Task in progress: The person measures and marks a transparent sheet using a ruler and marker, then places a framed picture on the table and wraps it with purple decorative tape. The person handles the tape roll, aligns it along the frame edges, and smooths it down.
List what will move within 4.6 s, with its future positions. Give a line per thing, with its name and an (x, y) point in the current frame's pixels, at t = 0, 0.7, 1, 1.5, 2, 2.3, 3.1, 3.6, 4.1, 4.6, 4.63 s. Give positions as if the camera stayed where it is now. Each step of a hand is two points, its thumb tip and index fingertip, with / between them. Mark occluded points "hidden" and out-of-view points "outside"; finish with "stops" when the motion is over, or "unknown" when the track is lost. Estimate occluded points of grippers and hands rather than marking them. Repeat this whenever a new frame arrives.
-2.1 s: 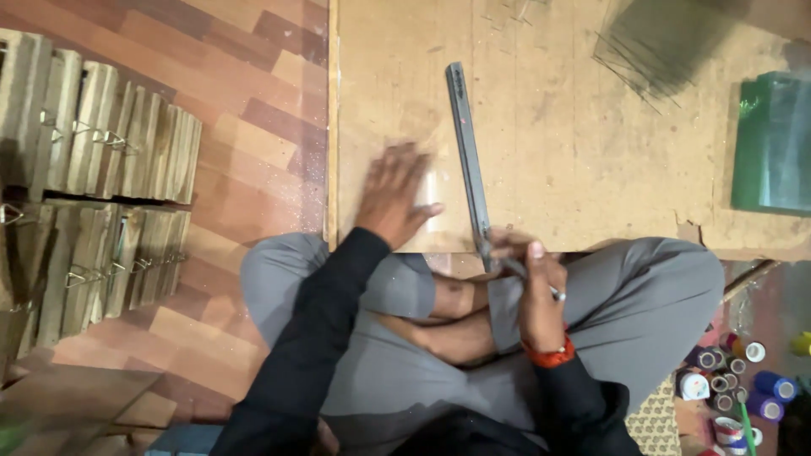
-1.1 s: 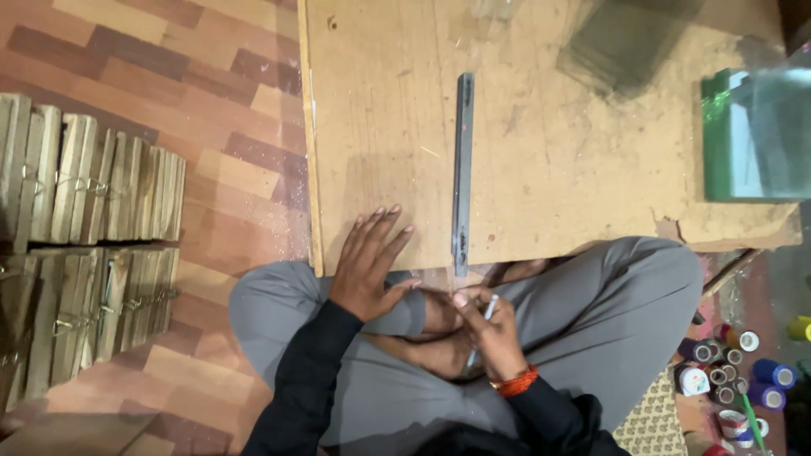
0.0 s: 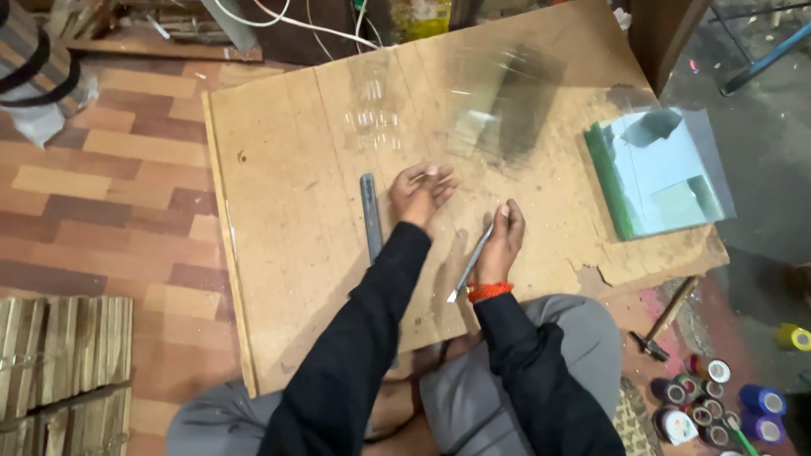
long dark grey ruler: (375, 247) (375, 247) (375, 247) (375, 247) (375, 247) (375, 247) (375, 247) (375, 247) (375, 247) (366, 274) (367, 274)
pen-shaped silver glass cutter: (473, 260) (449, 269) stops
bunch of narrow glass strips: (373, 108) (379, 99) (381, 111) (378, 116) (380, 117) (386, 123) (406, 147) (383, 182) (410, 196) hidden hidden
left hand: (436, 164)/(430, 160) (373, 130)/(351, 97) (370, 107)/(351, 95) (376, 102)/(366, 107) (384, 106)/(380, 119) (397, 124)/(380, 127) (417, 177)/(395, 149) (397, 178)/(394, 172) (375, 211)/(379, 195) (371, 274)/(355, 246) (372, 278)/(354, 249)
right hand: (507, 201)/(512, 191) (393, 124)/(405, 90) (386, 109)/(393, 84) (378, 100)/(394, 90) (383, 119)/(389, 98) (391, 128)/(388, 108) (407, 163)/(409, 121) (415, 225)/(415, 179) (429, 214)/(423, 208) outside outside

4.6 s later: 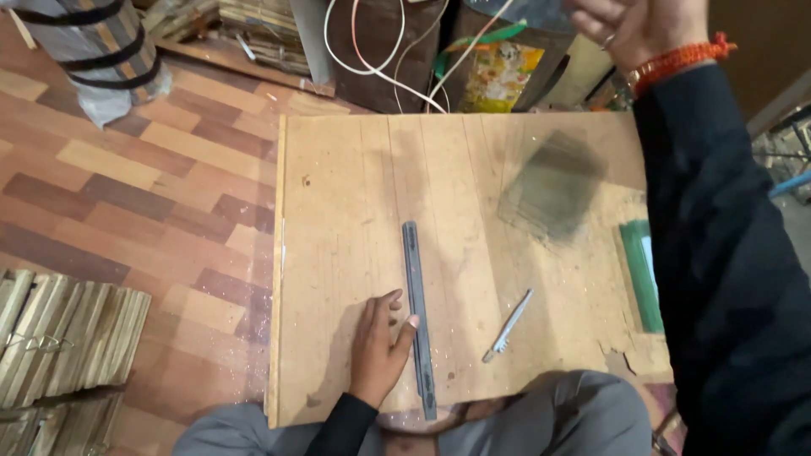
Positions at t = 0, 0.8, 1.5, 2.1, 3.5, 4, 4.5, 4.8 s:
long dark grey ruler: (419, 319) (370, 281) (220, 272) (216, 292) stops
pen-shaped silver glass cutter: (509, 324) (511, 328) (540, 323) stops
stack of small grey-green glass panes: (553, 186) (553, 186) (553, 186) (553, 186) (563, 183) (547, 243) (551, 227) (558, 201)
left hand: (415, 323)/(401, 291) (363, 332)/(349, 308) (237, 312)/(228, 288) (490, 193)/(477, 157) (541, 185)/(528, 159) (531, 250)/(508, 194) (534, 234)/(506, 189) (547, 200)/(514, 158)
right hand: outside (505, 312)/(511, 300) (548, 282)/(555, 266) (563, 200)/(598, 177) (583, 200)/(615, 178) (560, 265)/(588, 222) (550, 236)/(582, 213) (568, 194)/(604, 178)

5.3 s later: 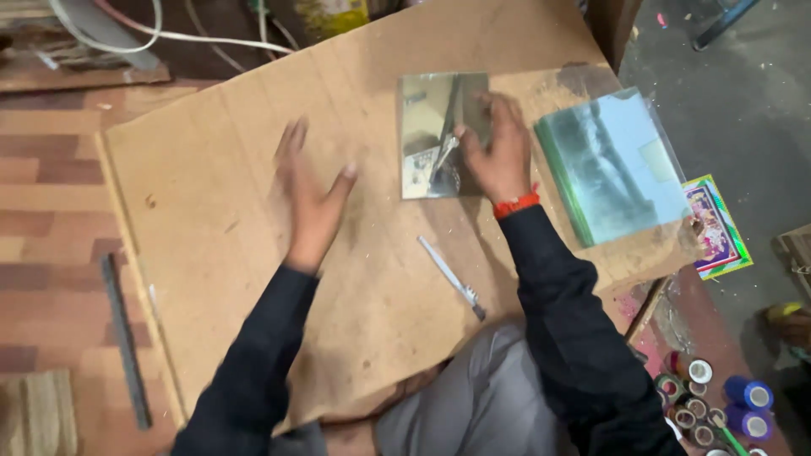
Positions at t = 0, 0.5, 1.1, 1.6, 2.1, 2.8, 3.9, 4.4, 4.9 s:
pen-shaped silver glass cutter: (451, 277) (450, 253) (450, 263) stops
stack of small grey-green glass panes: (444, 136) (442, 160) stops
wood-framed red deity picture: hidden outside outside (296, 312) (332, 341) (310, 277) (334, 326) stops
left hand: (353, 171)/(300, 130) outside outside (293, 350)/(294, 325) (317, 389)/(318, 366) (294, 337)/(295, 319) (256, 377)/(248, 367) (269, 376)/(258, 353) (297, 384)/(287, 371)
right hand: (460, 137)/(477, 104) (444, 235)/(429, 195) (471, 250)/(475, 210) (461, 339)/(454, 298) (440, 358)/(431, 324) (494, 275)/(502, 241) (514, 91)/(494, 93) (424, 317)/(430, 273) (417, 371)/(405, 353)

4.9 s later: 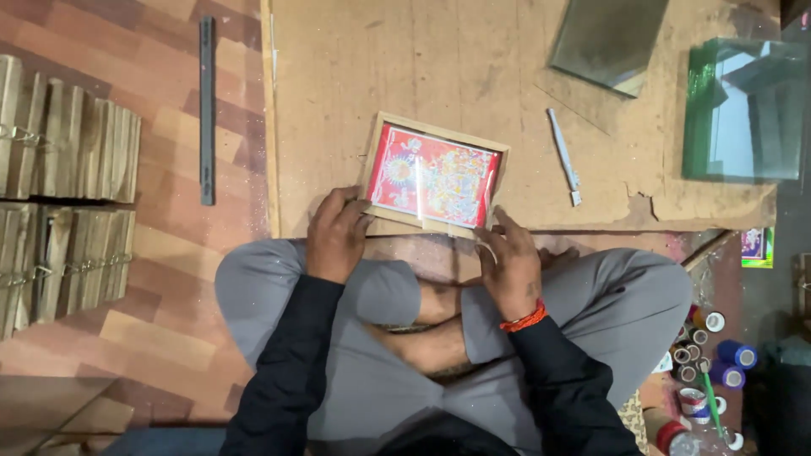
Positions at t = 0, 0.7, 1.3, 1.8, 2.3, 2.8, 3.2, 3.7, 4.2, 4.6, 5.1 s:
purple dotted tape roll: (727, 375) (727, 375) (727, 375) (727, 375) (727, 375) (727, 375) (727, 375) (728, 379) (729, 383) (739, 358) (515, 340)
left hand: (369, 220)/(368, 201) (367, 209)/(361, 192) (384, 142)/(388, 102) (372, 131)/(376, 110) (367, 199)/(348, 152) (364, 200)/(350, 167) (346, 205)/(326, 162) (361, 229)/(345, 206) (446, 275)/(447, 253) (524, 333)/(536, 314) (517, 372)/(525, 300)
right hand: (483, 248)/(481, 227) (473, 254)/(474, 236) (472, 252)/(473, 234) (468, 255)/(466, 237) (471, 251)/(471, 235) (470, 249)/(471, 235) (478, 274)/(495, 242) (713, 378)/(727, 360) (722, 384)/(743, 384) (731, 378)/(728, 375) (539, 358)/(519, 339)

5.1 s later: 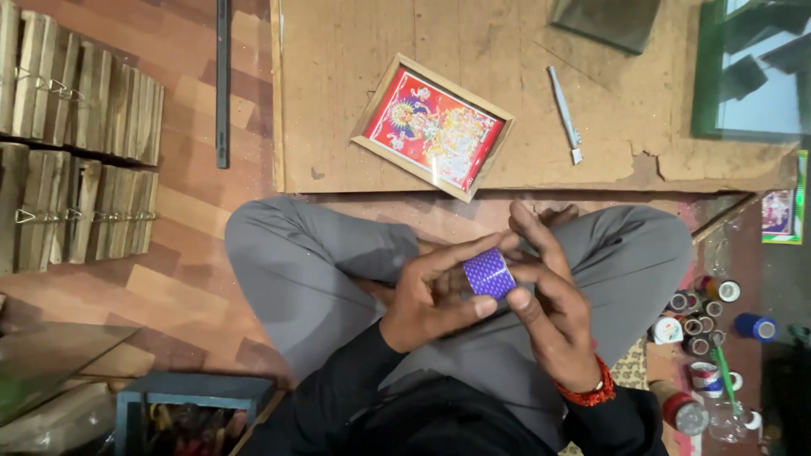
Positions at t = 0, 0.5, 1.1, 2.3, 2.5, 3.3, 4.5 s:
purple dotted tape roll: (488, 275) (502, 299) (521, 325) (519, 326) (520, 324) (523, 320) (518, 314)
left hand: (489, 306)/(499, 237) (508, 340)/(510, 259) (494, 317)/(511, 296) (479, 329)/(471, 327) (481, 322)/(474, 323) (479, 321)/(486, 300) (477, 324)/(477, 302)
right hand: (512, 293)/(496, 278) (538, 312)/(508, 294) (564, 305)/(522, 315) (547, 283)/(514, 318) (550, 281)/(513, 314) (548, 281)/(516, 310) (533, 277)/(507, 290)

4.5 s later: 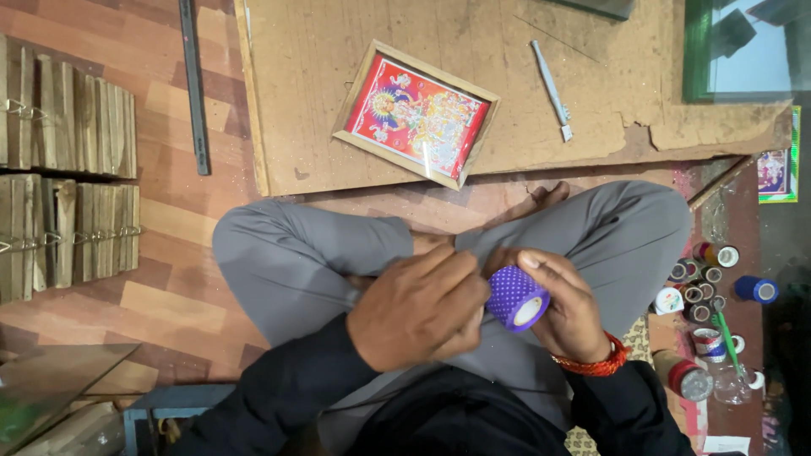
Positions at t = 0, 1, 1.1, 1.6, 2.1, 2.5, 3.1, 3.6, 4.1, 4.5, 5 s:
purple dotted tape roll: (517, 299) (463, 261) (438, 248) (478, 221) (478, 214) (474, 214) (471, 213) (471, 210) (456, 205) stops
left hand: (477, 312)/(475, 291) (447, 261)/(429, 256) (431, 241)/(416, 244) (330, 148)/(325, 156) (329, 141)/(325, 152) (329, 139)/(325, 153) (330, 140)/(323, 154) (331, 138)/(324, 154) (330, 136)/(325, 150) (360, 149)/(306, 109) (440, 176)/(433, 139)
right hand: (530, 259)/(505, 274) (475, 243)/(452, 250) (470, 246)/(465, 228) (473, 238)/(468, 208) (477, 232)/(473, 203) (476, 231)/(467, 202) (475, 231)/(459, 196) (474, 229)/(457, 193) (455, 189)/(446, 159) (460, 184)/(446, 157) (474, 183)/(454, 155)

